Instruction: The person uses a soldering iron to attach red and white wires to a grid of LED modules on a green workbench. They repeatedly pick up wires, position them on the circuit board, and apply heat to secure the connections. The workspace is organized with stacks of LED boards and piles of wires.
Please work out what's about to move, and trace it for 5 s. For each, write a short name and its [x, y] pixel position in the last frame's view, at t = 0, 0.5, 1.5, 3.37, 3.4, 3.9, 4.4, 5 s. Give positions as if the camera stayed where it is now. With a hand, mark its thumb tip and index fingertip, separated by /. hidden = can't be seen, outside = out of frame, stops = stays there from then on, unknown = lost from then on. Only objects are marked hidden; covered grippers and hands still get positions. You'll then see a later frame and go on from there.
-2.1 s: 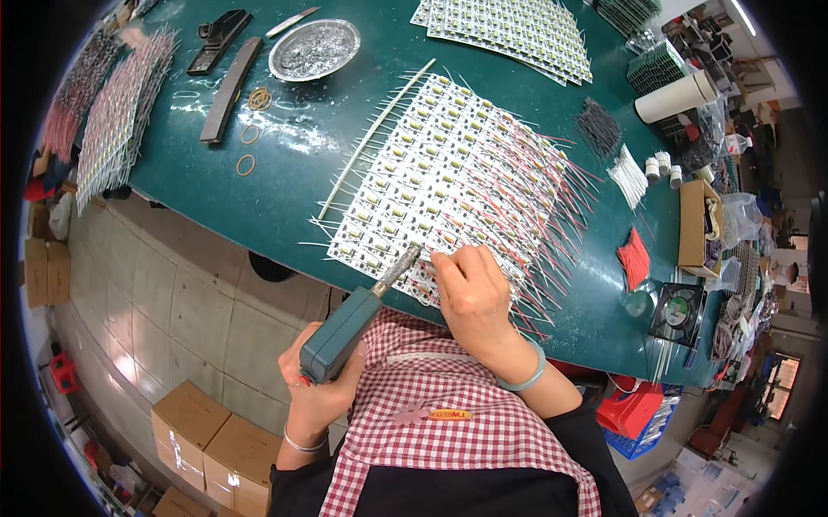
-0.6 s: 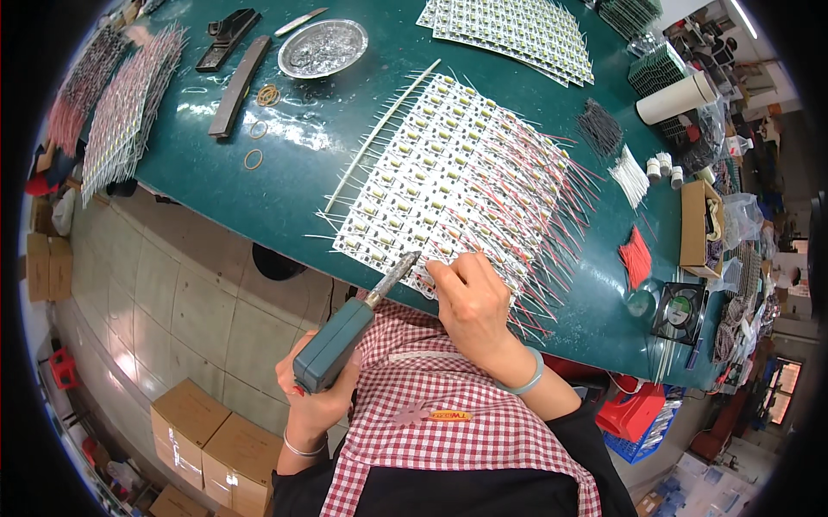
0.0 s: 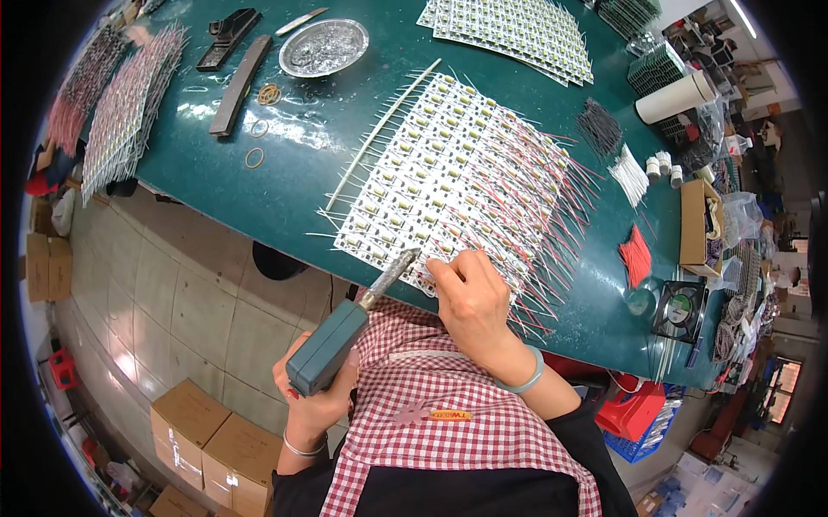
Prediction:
dark green soldering gun: [339, 333] [331, 334] [336, 343] [203, 114] [208, 113] stops
small bunch of short white wires: [433, 261] [433, 270] [425, 275] [597, 147] [596, 150] hidden hidden hidden
left hand: [351, 355]/[340, 344] [346, 359]/[333, 344] [345, 369]/[334, 358] [208, 140]/[197, 141] [218, 149]/[213, 139] [496, 362]/[494, 352] [513, 347]/[509, 338] [497, 363]/[503, 348]
right hand: [445, 278]/[433, 263] [440, 285]/[433, 272] [436, 290]/[428, 279] [598, 153]/[599, 150] [600, 156]/[600, 153] [622, 175]/[633, 155] [617, 190]/[626, 168] [593, 190]/[598, 170]

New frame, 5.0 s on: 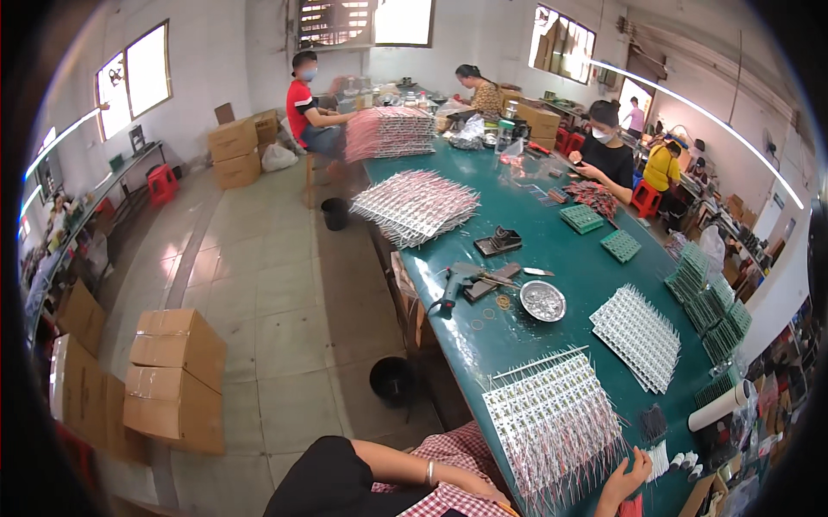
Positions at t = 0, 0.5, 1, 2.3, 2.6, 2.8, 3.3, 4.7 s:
dark green soldering gun: [464, 277] [453, 278] [430, 271] [336, 153] [365, 213] [385, 253] [451, 309] [494, 338]
left hand: outside [441, 309]/[442, 292] [431, 280]/[418, 266] [370, 179]/[365, 159] unknown
right hand: [626, 463]/[637, 450] [631, 426]/[634, 423] [634, 433]/[643, 425] [639, 432]/[643, 428] [640, 433]/[642, 430] [640, 433]/[643, 430] [644, 434]/[646, 430] [620, 410]/[621, 409]

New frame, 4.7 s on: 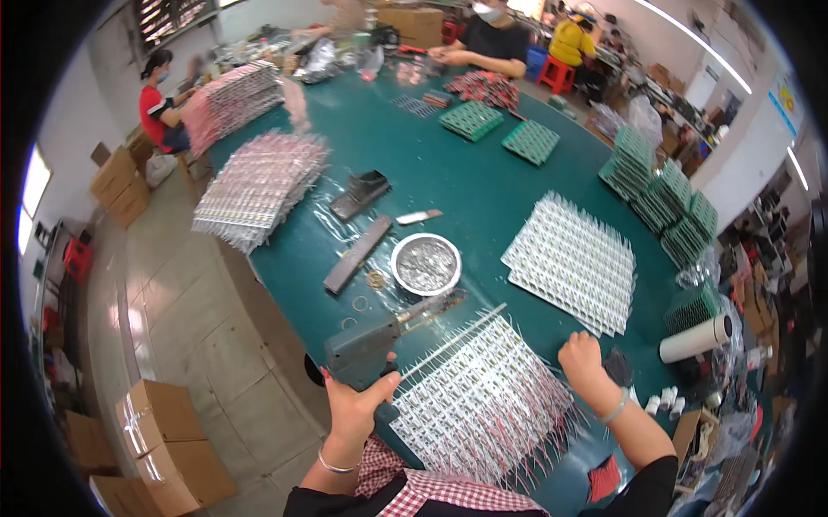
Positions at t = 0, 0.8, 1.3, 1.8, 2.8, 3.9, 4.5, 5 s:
dark green soldering gun: [369, 346] [447, 364] [475, 382] [477, 384] [463, 383] [466, 395] stops
left hand: [394, 375]/[373, 340] [455, 400]/[447, 359] [478, 404]/[473, 392] [476, 402]/[472, 394] [469, 406]/[465, 395] [464, 412]/[461, 405] stops
right hand: [571, 356]/[571, 354] [536, 373]/[533, 360] [532, 379]/[533, 362] [533, 379]/[534, 363] [537, 380]/[539, 363] [524, 389]/[526, 371] stops

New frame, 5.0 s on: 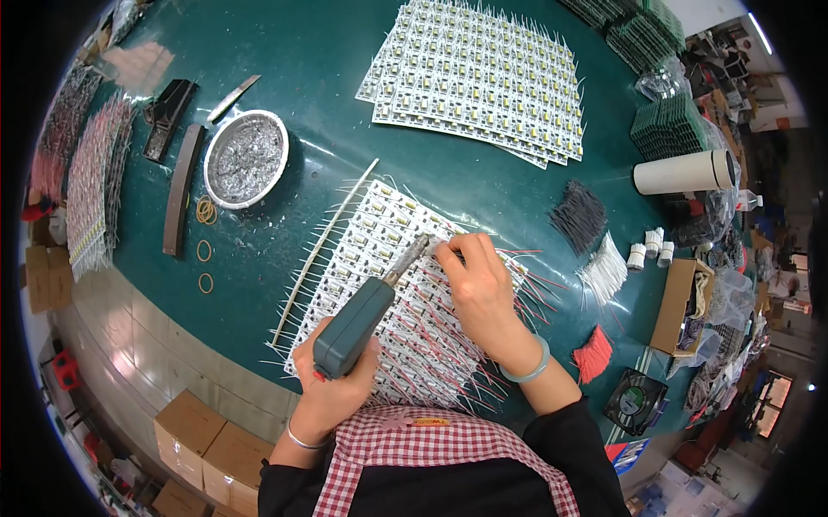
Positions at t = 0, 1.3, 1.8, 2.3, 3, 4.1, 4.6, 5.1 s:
dark green soldering gun: [362, 314] [353, 331] [362, 328] [347, 335] [344, 341] [351, 336] [340, 342] [350, 347]
small bunch of short black wires: [452, 252] [444, 268] [447, 269] [447, 269] [444, 283] [449, 269] [447, 279] [441, 285]
left hand: [372, 342]/[365, 329] [366, 357]/[357, 341] [368, 353]/[361, 348] [361, 358]/[351, 340] [357, 364]/[348, 349] [364, 358]/[357, 346] [356, 366]/[347, 352] [359, 370]/[353, 358]
right hand: [451, 270]/[444, 249] [446, 282]/[437, 261] [447, 285]/[436, 261] [447, 284]/[436, 261] [445, 296]/[435, 274] [446, 282]/[437, 260] [444, 291]/[435, 269] [437, 299]/[428, 276]

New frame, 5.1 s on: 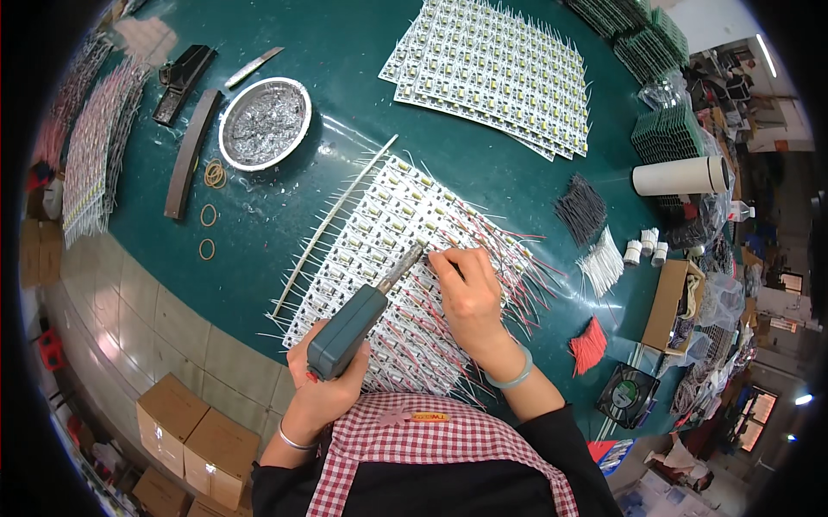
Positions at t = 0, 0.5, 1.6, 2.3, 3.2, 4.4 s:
dark green soldering gun: [356, 321] [360, 319] [345, 322] [364, 320] [339, 317] [339, 321]
left hand: [364, 345]/[358, 332] [363, 342]/[357, 335] [360, 345]/[352, 335] [364, 341]/[355, 337] [351, 343]/[339, 328] [356, 346]/[346, 330]

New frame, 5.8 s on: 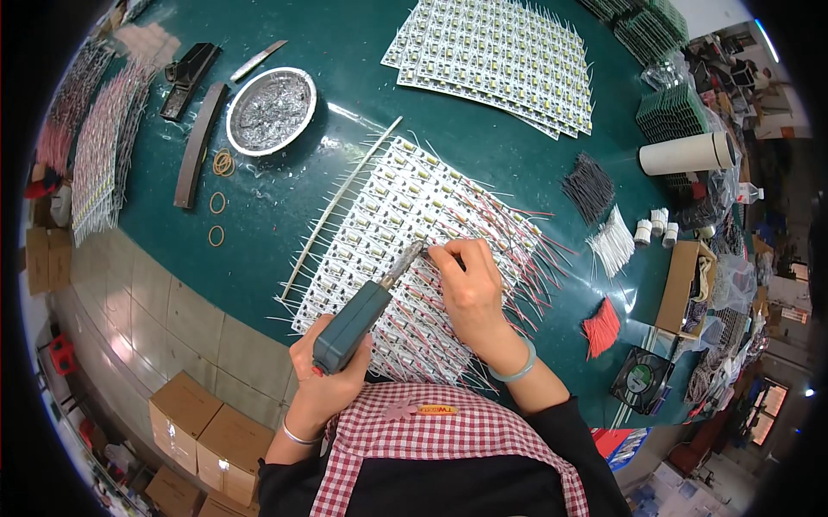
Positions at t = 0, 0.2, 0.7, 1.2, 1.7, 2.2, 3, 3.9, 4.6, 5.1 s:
dark green soldering gun: [360, 315] [360, 315] [350, 319] [344, 329] [352, 330] [339, 333] [309, 305] [312, 307] [313, 311] [322, 328]
small bunch of short black wires: [452, 257] [451, 257] [454, 258] [443, 270] [443, 272] [441, 273] hidden hidden hidden hidden
left hand: [365, 336]/[358, 332] [365, 336]/[358, 331] [361, 341]/[353, 324] [355, 349]/[348, 333] [360, 353]/[353, 343] [353, 350]/[344, 338] [322, 328]/[310, 312] [327, 332]/[314, 316] [340, 341]/[305, 314] [339, 351]/[329, 329]
right hand: [447, 271]/[437, 249] [446, 271]/[436, 249] [448, 272]/[440, 251] [438, 282]/[428, 262] [438, 283]/[428, 261] [435, 282]/[425, 262] [493, 285]/[486, 266] [543, 186]/[546, 182] [522, 190]/[518, 181] [445, 278]/[439, 271]

